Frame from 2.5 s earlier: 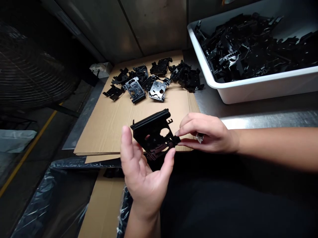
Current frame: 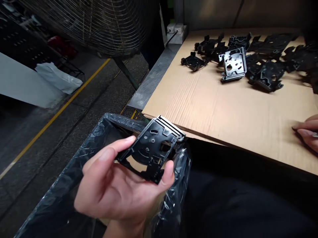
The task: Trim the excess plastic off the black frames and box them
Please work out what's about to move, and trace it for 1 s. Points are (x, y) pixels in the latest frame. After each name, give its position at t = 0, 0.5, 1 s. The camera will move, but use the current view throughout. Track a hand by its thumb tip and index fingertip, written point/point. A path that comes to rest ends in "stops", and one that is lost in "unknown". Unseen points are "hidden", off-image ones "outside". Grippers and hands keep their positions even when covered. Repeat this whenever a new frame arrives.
black plastic frame: (151, 149) (162, 147) (178, 134)
left hand: (171, 155)/(117, 142) (180, 157)/(127, 125) (191, 141)/(159, 81)

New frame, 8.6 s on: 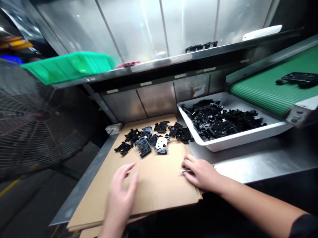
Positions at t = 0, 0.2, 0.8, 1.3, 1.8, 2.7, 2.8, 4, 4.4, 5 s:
black plastic frame: (161, 145) (163, 145) (172, 171) (175, 179) (175, 170) (180, 171) (179, 171) (182, 175) (182, 171) (178, 178)
small metal trimming knife: (186, 171) (185, 172) (194, 164) (190, 164) (196, 157) (191, 168) (190, 168) (197, 154) (204, 160) (202, 157)
left hand: (137, 169)/(132, 163) (166, 146)/(160, 139) (167, 174)/(174, 170) (165, 191)/(172, 171) (175, 174)/(160, 161) (187, 175)/(165, 159) (188, 175)/(166, 159) (185, 180)/(159, 164) (173, 182)/(165, 161) (194, 199)/(166, 162)
right hand: (186, 172)/(185, 171) (185, 175)/(184, 172) (187, 166)/(182, 154) (181, 175)/(175, 165) (190, 159)/(185, 161) (192, 169)/(197, 173) (193, 169)/(197, 173) (193, 154)/(191, 156) (194, 183)/(189, 164) (193, 172)/(184, 155)

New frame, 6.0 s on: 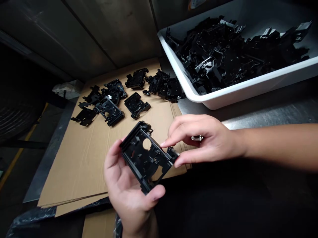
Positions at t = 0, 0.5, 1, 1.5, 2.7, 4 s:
black plastic frame: (148, 156) (158, 142) (158, 140) (153, 139) (143, 152) (139, 163)
small metal trimming knife: (197, 138) (198, 127) (197, 124) (194, 127) (198, 136) (202, 142)
left hand: (166, 185)/(119, 142) (140, 154)/(148, 133) (139, 150)/(149, 132) (156, 158)/(135, 124) (177, 188)/(110, 161) (167, 193)/(96, 166)
right hand: (178, 173)/(163, 151) (172, 161)/(175, 142) (170, 159)/(177, 140) (172, 155)/(168, 138) (176, 163)/(169, 147) (178, 177)/(173, 158)

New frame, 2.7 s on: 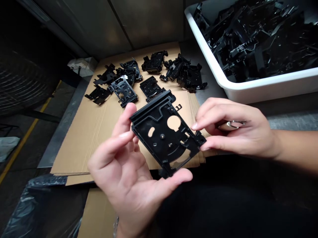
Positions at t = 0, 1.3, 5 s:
black plastic frame: (166, 134) (161, 145) hidden
black plastic frame: (123, 91) (123, 91) (159, 146)
small metal trimming knife: (233, 125) (235, 132) (214, 119)
left hand: (202, 178)/(141, 133) (181, 181)/(119, 138) (161, 137)/(156, 122)
right hand: (199, 152)/(193, 134) (204, 166)/(201, 145) (191, 132)/(179, 110)

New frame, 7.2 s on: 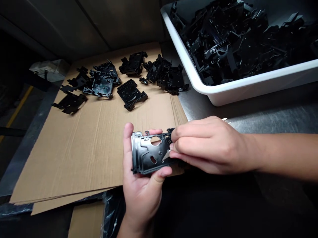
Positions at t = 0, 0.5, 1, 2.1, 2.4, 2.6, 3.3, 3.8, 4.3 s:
black plastic frame: (153, 152) (156, 154) (146, 151) (140, 156) (156, 157) (159, 158) (151, 160) (138, 175) (141, 173)
small metal trimming knife: (170, 153) (190, 129) (195, 137) (204, 140) (218, 131) (224, 129) (215, 146) (207, 153) (207, 147)
left hand: (169, 163)/(129, 125) (164, 169)/(120, 128) unknown
right hand: (175, 158)/(181, 158) (175, 141)/(173, 138) (170, 167)/(166, 144) (176, 178)/(163, 154) (182, 183)/(183, 153) (189, 186)/(191, 152) (190, 208)/(179, 172) (181, 185)/(172, 169) (179, 181)/(169, 165)

